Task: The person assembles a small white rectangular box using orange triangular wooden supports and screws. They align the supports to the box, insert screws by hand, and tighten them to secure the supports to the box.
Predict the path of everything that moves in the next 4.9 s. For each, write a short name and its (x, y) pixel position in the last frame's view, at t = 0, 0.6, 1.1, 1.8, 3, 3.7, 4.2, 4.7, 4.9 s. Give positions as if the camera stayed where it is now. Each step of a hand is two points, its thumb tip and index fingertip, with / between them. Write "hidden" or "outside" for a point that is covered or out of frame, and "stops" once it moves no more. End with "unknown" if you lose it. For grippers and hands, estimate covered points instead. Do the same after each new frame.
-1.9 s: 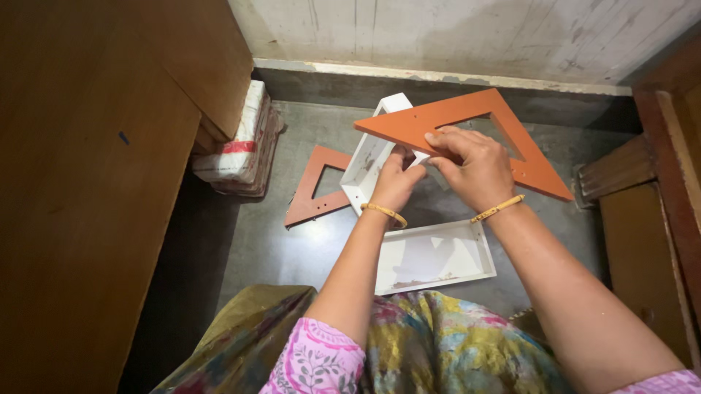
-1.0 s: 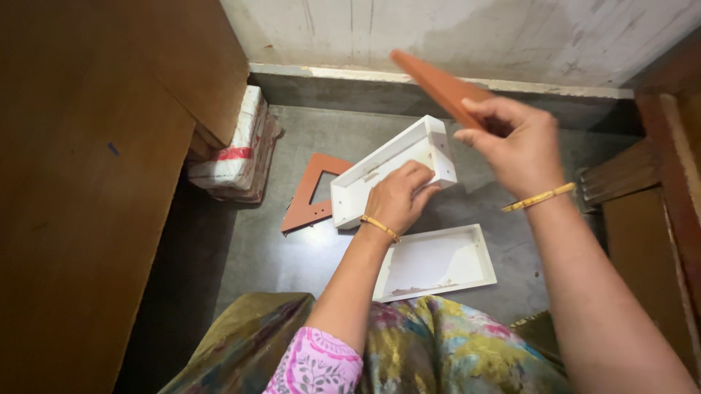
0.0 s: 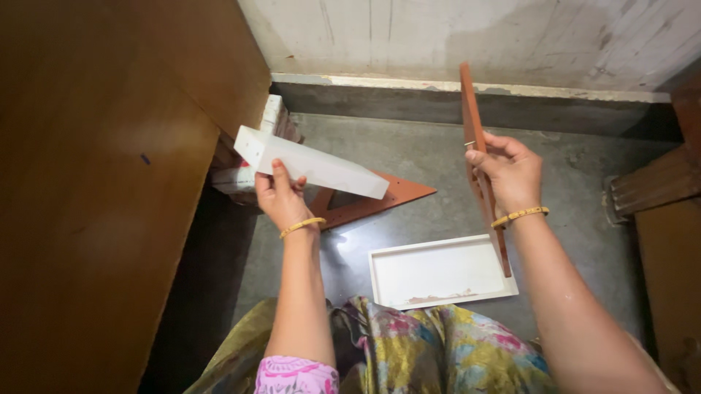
orange triangular wooden support: (482, 170) (450, 172) (409, 224) (527, 191) (515, 172) stops
orange triangular wooden support: (356, 201) (356, 201) (356, 201) (356, 201) (356, 201) (356, 201) (356, 153) (365, 130) (360, 99)
white rectangular wooden tray: (312, 164) (364, 145) (332, 152) (418, 188) (454, 175) stops
white rectangular wooden tray: (441, 273) (441, 273) (441, 273) (441, 273) (444, 271) (474, 265) (478, 266) (478, 263) (477, 259)
left hand: (275, 160)/(275, 155) (378, 151)/(368, 143) (376, 143)/(362, 138) (480, 215)/(484, 212) (463, 224)/(465, 224) (382, 222)/(376, 225) (349, 214)/(351, 200) (338, 188)/(340, 178) (333, 176)/(330, 148)
right hand: (470, 154)/(479, 136) (473, 153)/(471, 143) (446, 187)/(423, 195) (564, 208)/(545, 193) (495, 237)/(504, 234) (539, 279)/(549, 266) (542, 272)/(555, 262) (421, 247)/(422, 235) (384, 260)/(380, 241)

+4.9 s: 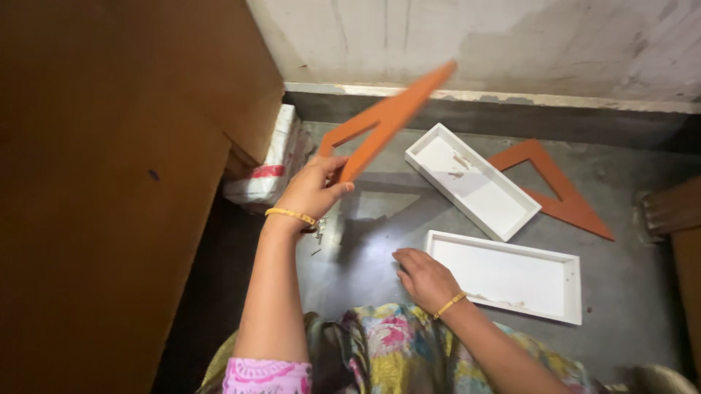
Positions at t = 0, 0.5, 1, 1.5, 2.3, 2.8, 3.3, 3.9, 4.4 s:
orange triangular wooden support: (370, 129) (326, 136) (349, 136) (364, 147) (389, 193) (352, 193) (329, 165) (379, 145) (383, 156)
white rectangular wooden tray: (472, 183) (472, 183) (472, 183) (482, 174) (509, 203) (431, 174) (398, 136) (429, 135) (429, 147)
left hand: (349, 189)/(346, 162) (319, 167)/(324, 151) (336, 169)/(340, 156) (351, 176)/(358, 164) (426, 179)/(403, 192) (355, 159)/(358, 169) (364, 144)/(346, 146) (414, 149)/(389, 147) (418, 161)/(397, 164)
right hand: (401, 274)/(397, 255) (358, 261)/(378, 225) (319, 224)/(324, 192) (487, 191)/(489, 182) (476, 217)/(501, 187) (524, 182)/(527, 180) (476, 223)/(473, 224) (394, 220)/(392, 220) (352, 224)/(347, 224)

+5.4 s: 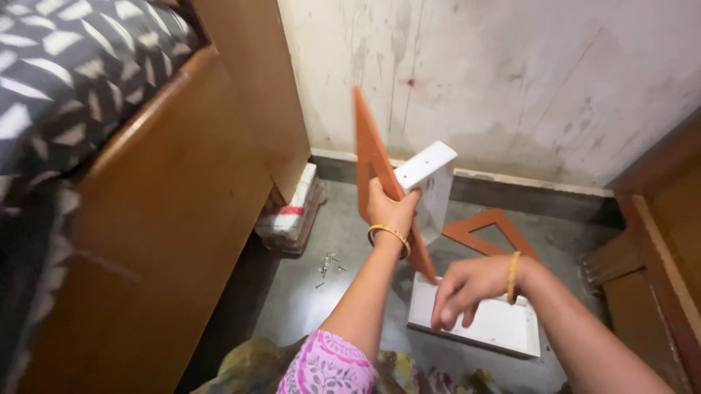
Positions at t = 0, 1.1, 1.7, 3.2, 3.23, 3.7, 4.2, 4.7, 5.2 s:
orange triangular wooden support: (381, 181) (415, 212) (366, 208) (369, 198) (371, 198) (365, 198) (362, 202) (358, 208) (366, 197)
white rectangular wooden tray: (429, 188) (481, 218) (392, 258) (404, 223) (405, 223) (401, 236) (409, 236) (412, 236) (404, 236)
left hand: (419, 192)/(394, 185) (411, 214)/(417, 195) (404, 249)/(393, 209) (394, 244)/(381, 209) (393, 243)/(381, 208) (390, 250)/(384, 218) (394, 251)/(378, 227) (396, 247)/(386, 236) (390, 240)/(381, 234)
right hand: (450, 310)/(443, 316) (483, 184)/(476, 180) (425, 213)/(413, 216) (401, 234)/(405, 225) (400, 237)/(404, 228) (411, 249)/(414, 253) (408, 255)/(411, 261) (416, 257)/(416, 260) (407, 258)/(406, 259)

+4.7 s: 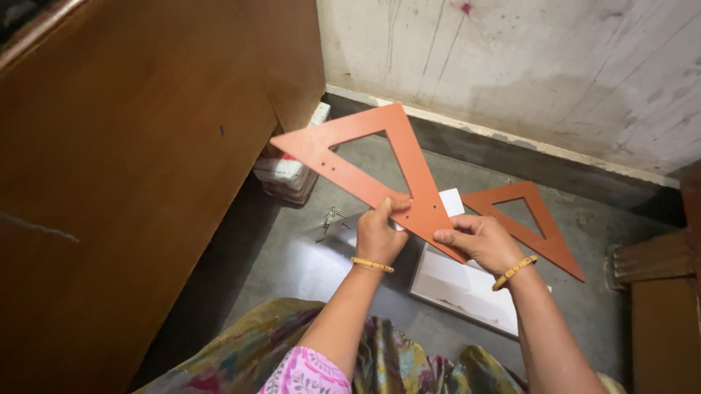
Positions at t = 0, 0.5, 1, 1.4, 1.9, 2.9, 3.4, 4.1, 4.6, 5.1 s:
orange triangular wooden support: (376, 166) (387, 154) (383, 150) (392, 145) (395, 146) (398, 151) (395, 151) (390, 154) (388, 151) (392, 164)
white rectangular wooden tray: (436, 209) (428, 208) (426, 196) (428, 189) (432, 194) (411, 198) (407, 196) (430, 196) (436, 188) (396, 209)
small metal screw: (320, 240) (320, 240) (320, 240) hidden hidden (424, 199) (422, 204) (428, 200) (425, 196) (421, 191)
left hand: (415, 218)/(405, 205) (409, 210)/(401, 202) (406, 195)/(401, 191) (408, 189)/(403, 184) (410, 198)/(404, 191) (401, 206)/(398, 204) (405, 210)/(403, 195) (411, 213)/(399, 185) (407, 222)/(402, 186) (403, 205)/(398, 181)
right hand: (438, 234)/(435, 236) (427, 234)/(424, 233) (382, 265)/(381, 263) (324, 250)/(320, 246) (349, 260)/(346, 255) (434, 200)/(437, 196) (437, 209)/(437, 204) (433, 211)/(440, 209) (431, 203)/(438, 203) (433, 199)/(440, 199)

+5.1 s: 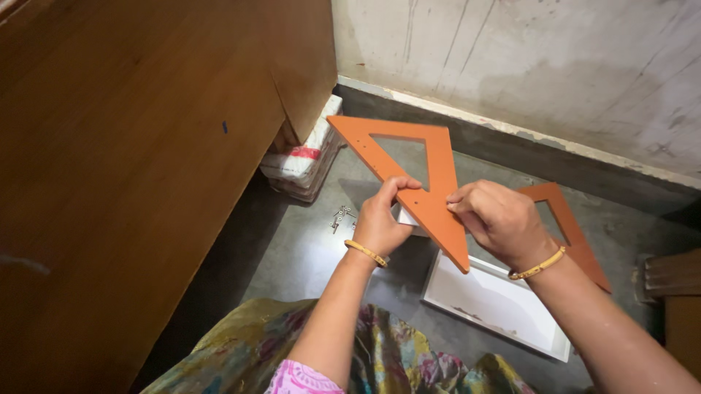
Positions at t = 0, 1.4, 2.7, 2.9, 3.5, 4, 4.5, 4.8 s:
orange triangular wooden support: (409, 166) (444, 151) (454, 137) (456, 131) (445, 135) (421, 145) stops
white rectangular wooden tray: (412, 217) (454, 225) (447, 234) (430, 199) (432, 210) (436, 213) (460, 208) (451, 200)
small metal screw: (448, 202) hidden hidden hidden hidden hidden (470, 193) (468, 191)
left hand: (420, 212)/(415, 186) (423, 189)/(437, 157) (425, 173)/(436, 149) (426, 192)/(436, 153) (442, 199)/(449, 174) (437, 208)/(439, 190) stops
right hand: (455, 208)/(464, 209) (480, 188)/(482, 194) (466, 212)/(463, 210) (464, 211)/(466, 209) (479, 215)/(489, 213) (489, 214)/(487, 210) (402, 317)/(401, 304) (355, 245)/(356, 239)

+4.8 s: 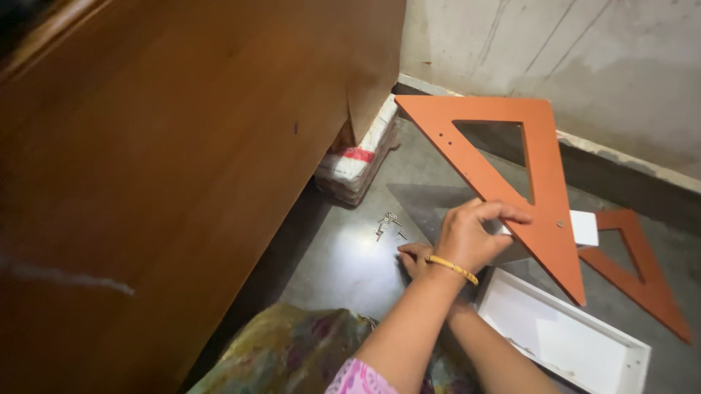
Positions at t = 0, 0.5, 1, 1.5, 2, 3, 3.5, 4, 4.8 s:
orange triangular wooden support: (506, 164) (508, 168) (513, 164) (511, 179) (517, 183) (516, 175) (501, 176) (492, 172) (547, 155)
white rectangular wooden tray: (537, 232) (550, 231) (555, 231) (514, 258) (509, 263) (509, 253) stops
small metal screw: hidden hidden hidden (550, 259) (528, 250) (527, 230) (515, 226) (514, 199) (595, 190)
left hand: (511, 236)/(523, 214) (514, 247)/(528, 220) (517, 247)/(538, 210) (514, 258)/(537, 222) (502, 264)/(534, 219) (521, 264)/(505, 183) (519, 258)/(513, 178) (517, 236)/(502, 157) (589, 237)/(582, 150)
right hand: (401, 256)/(401, 250) (381, 236)/(384, 229) (394, 281)/(391, 279) (565, 268)/(561, 253) (545, 255)/(540, 243) (542, 239)/(535, 231) (533, 230)/(526, 228) (540, 203)/(522, 194) (625, 195)/(605, 190)

